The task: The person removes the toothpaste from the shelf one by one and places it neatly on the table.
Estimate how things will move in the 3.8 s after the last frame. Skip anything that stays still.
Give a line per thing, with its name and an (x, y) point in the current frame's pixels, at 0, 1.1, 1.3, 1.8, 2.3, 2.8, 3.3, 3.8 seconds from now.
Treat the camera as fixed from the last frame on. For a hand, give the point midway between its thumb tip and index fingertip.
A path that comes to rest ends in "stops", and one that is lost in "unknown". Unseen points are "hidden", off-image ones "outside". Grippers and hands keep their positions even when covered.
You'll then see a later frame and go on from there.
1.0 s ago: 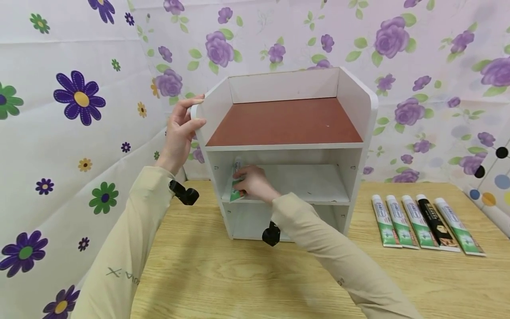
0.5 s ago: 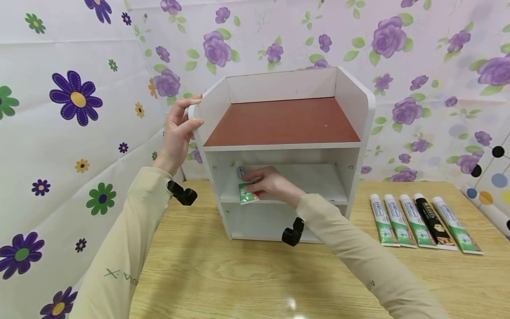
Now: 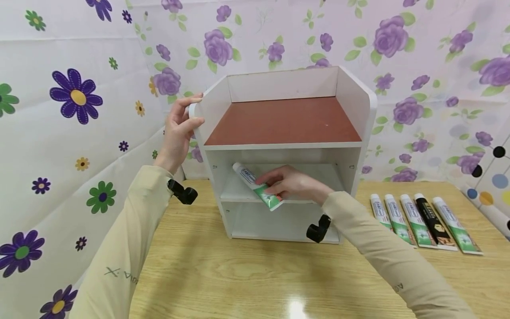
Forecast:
white and green toothpaste tube: (257, 186) (284, 216) (292, 221) (314, 230) (344, 233) (379, 234) (403, 234) (412, 229)
right hand: (258, 186) (291, 215) (299, 218) (320, 227) (350, 228) (385, 228) (406, 228) (415, 224)

